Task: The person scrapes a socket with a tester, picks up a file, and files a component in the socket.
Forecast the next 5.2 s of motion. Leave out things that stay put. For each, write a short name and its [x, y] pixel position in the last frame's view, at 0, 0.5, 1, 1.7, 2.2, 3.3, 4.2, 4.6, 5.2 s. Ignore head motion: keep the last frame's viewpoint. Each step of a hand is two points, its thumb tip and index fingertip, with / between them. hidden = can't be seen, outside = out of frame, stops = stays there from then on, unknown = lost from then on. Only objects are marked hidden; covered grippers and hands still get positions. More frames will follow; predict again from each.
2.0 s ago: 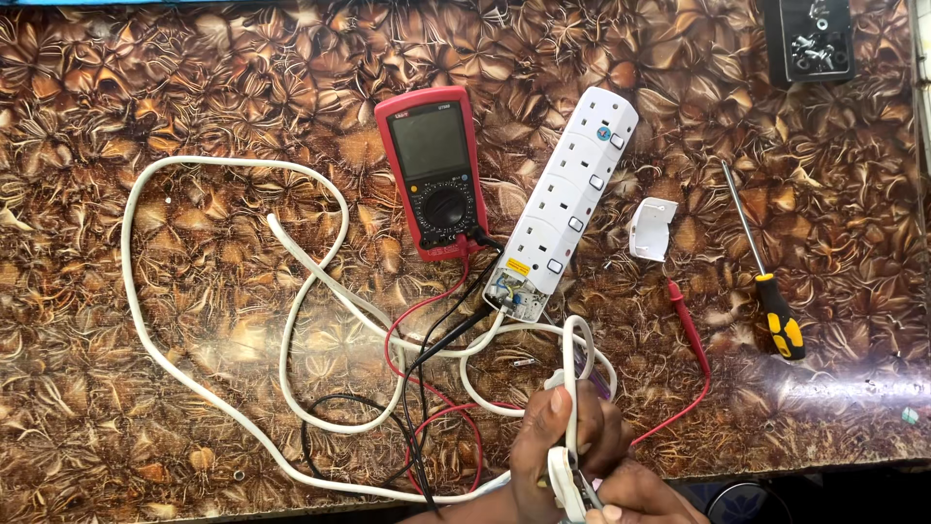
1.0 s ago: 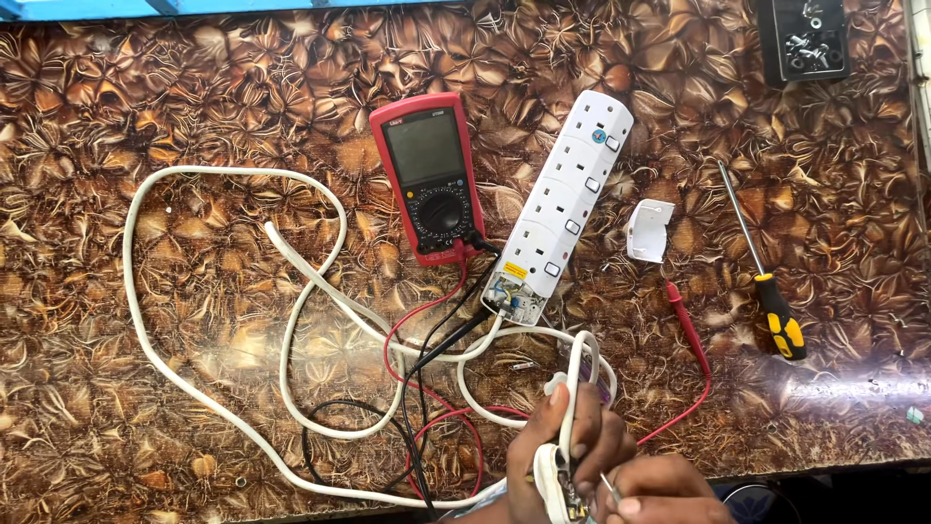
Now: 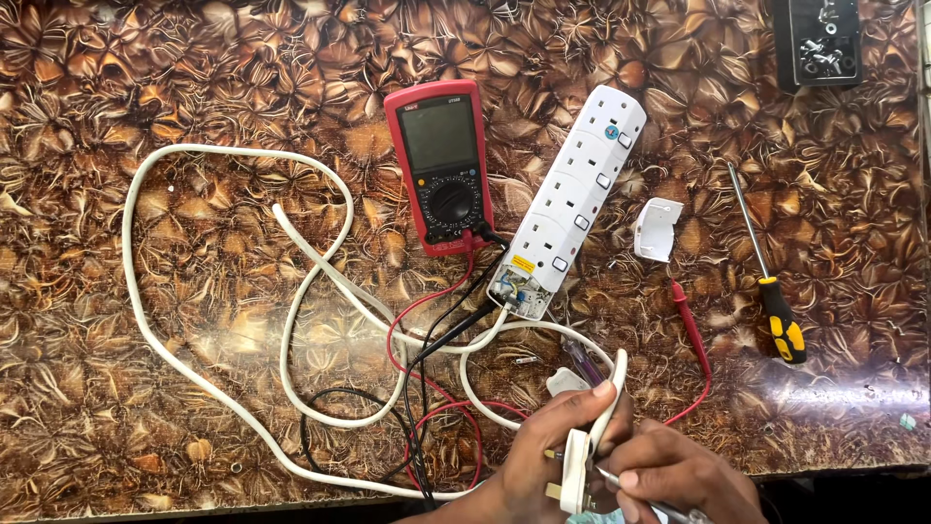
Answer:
white three-pin plug with cord: [575, 470] [573, 458] [574, 453] [572, 448] stops
clear-handled tester screwdriver: [666, 508] [676, 500] [691, 491] [678, 492] [674, 492] [665, 496] stops
left hand: [609, 387]/[607, 444] [610, 381]/[599, 436] [609, 380]/[599, 435] stops
right hand: [620, 511]/[626, 493] [625, 495]/[613, 468] [631, 479]/[632, 468] [614, 471]/[620, 466] [624, 464]/[617, 461] [617, 474]/[611, 466] [624, 481]/[605, 470] [621, 486]/[615, 474] [618, 479]/[599, 466]

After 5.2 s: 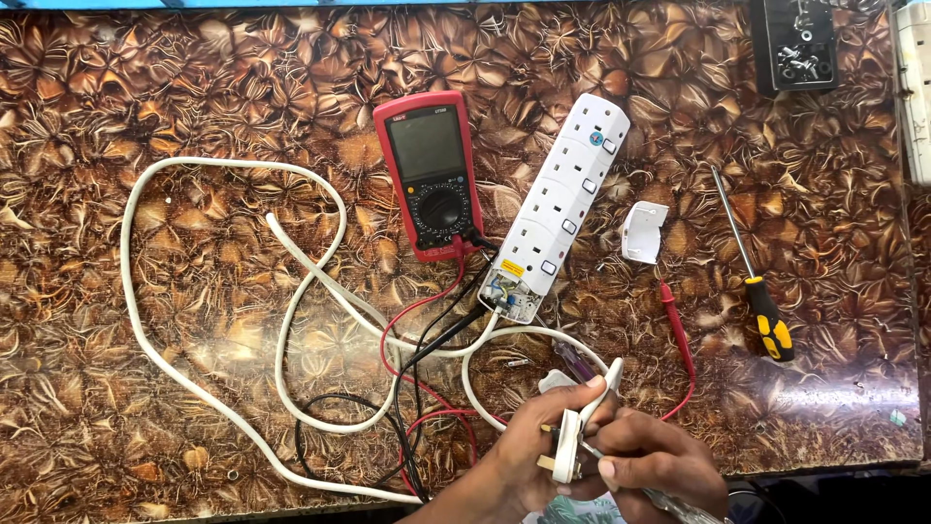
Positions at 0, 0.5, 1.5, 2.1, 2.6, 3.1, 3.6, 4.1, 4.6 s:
right hand: [610, 479]/[591, 466] [605, 470]/[603, 476] [607, 484]/[607, 484] [614, 479]/[608, 476] [611, 480]/[611, 476] [613, 481]/[603, 471] [606, 487]/[607, 483] [606, 473]/[605, 474] [614, 491]/[610, 485]

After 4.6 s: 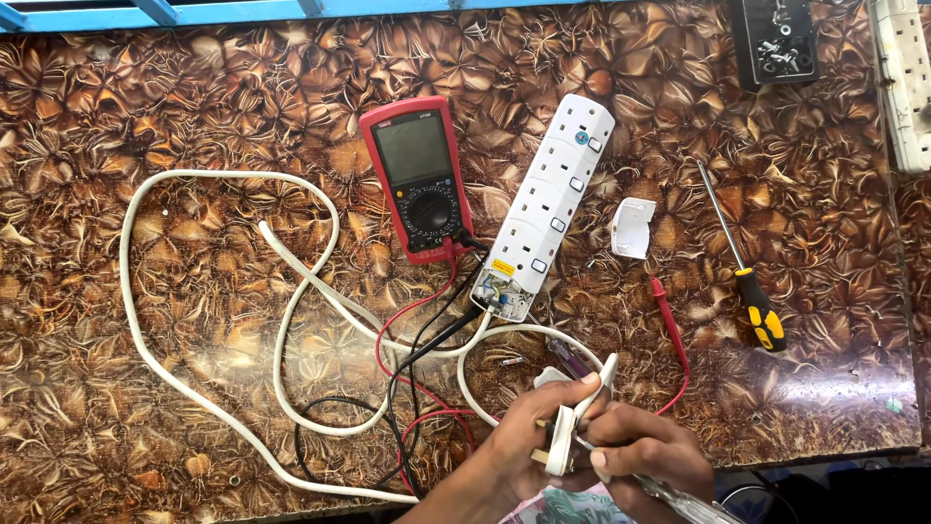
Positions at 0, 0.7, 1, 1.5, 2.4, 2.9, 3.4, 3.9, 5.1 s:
white three-pin plug with cord: [560, 441] [559, 440] [557, 438] [558, 438] [568, 450] [572, 448] [565, 439] [524, 379] [540, 375]
clear-handled tester screwdriver: [655, 488] [655, 496] [654, 493] [678, 478] [647, 494] [665, 486] [662, 486] [575, 441] [579, 442]
left hand: [598, 376]/[582, 423] [601, 378]/[587, 424] [599, 377]/[585, 421] [606, 381]/[587, 425] [609, 392]/[596, 443] [608, 388]/[602, 440] [591, 370]/[592, 420] [526, 318]/[536, 359] [545, 319]/[554, 358]
right hand: [602, 480]/[597, 473] [603, 484]/[600, 473] [602, 481]/[601, 476] [605, 459]/[613, 454] [599, 467]/[608, 466] [600, 460]/[606, 459] [611, 459]/[624, 444] [538, 405]/[551, 403] [550, 398]/[561, 397]

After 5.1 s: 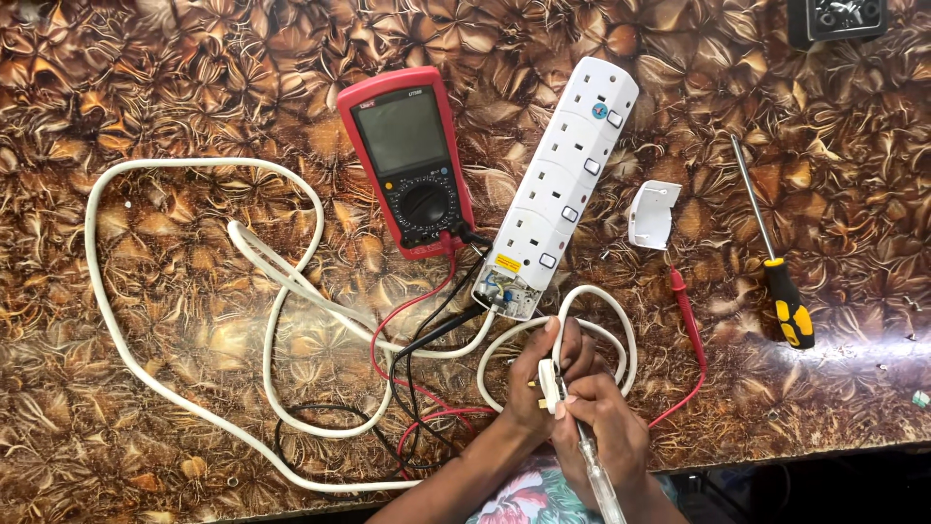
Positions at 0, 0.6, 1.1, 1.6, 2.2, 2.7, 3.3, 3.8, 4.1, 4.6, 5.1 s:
white three-pin plug with cord: [550, 386] [555, 390] [556, 390] [565, 399] [552, 406] [557, 412] [557, 412] [557, 411] [561, 417] outside outside
clear-handled tester screwdriver: [592, 463] [598, 465] [607, 469] [616, 471] [601, 478] [599, 484] [598, 484] [592, 485] [605, 482] outside outside
left hand: [556, 323]/[565, 366] [562, 327]/[570, 370] [560, 326]/[569, 369] [564, 332]/[586, 374] [548, 325]/[573, 385] [549, 341]/[572, 390] [551, 336]/[572, 393] [551, 336]/[571, 392] [555, 346]/[577, 398] [481, 428]/[529, 487] outside
right hand: [560, 413]/[572, 411] [566, 417]/[576, 416] [574, 424]/[579, 419] [586, 425]/[602, 421] [566, 439]/[585, 437] [573, 442]/[584, 446] [572, 443]/[585, 444] [567, 443]/[578, 440] [578, 444]/[594, 437] outside outside

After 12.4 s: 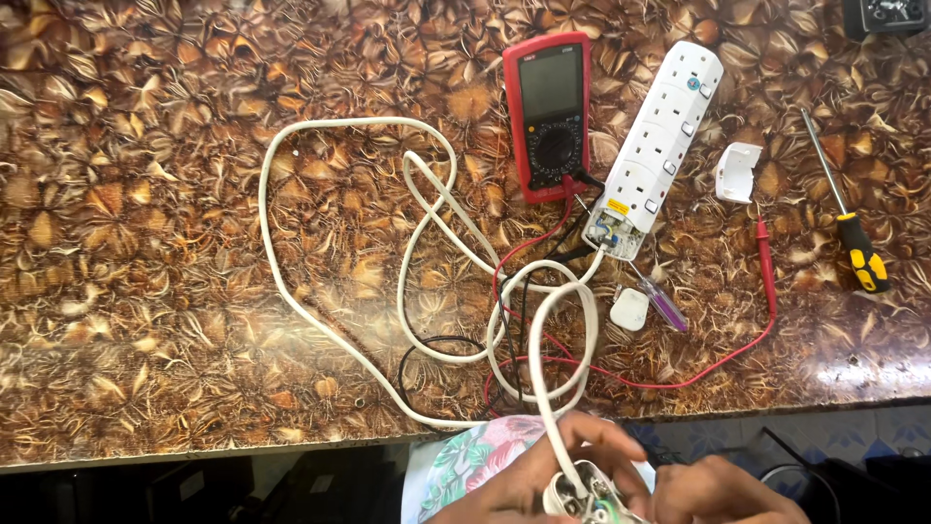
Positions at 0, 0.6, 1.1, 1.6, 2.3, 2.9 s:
white three-pin plug with cord: [589, 499] [545, 484] [542, 464] [534, 466] [534, 462] [517, 434]
clear-handled tester screwdriver: hidden [585, 500] [554, 498] [546, 490] [544, 472] [554, 481]
left hand: [570, 519]/[633, 456] [532, 392]/[580, 466] [521, 394]/[561, 443] [513, 396]/[556, 446] [515, 391]/[553, 441] [499, 383]/[536, 384]

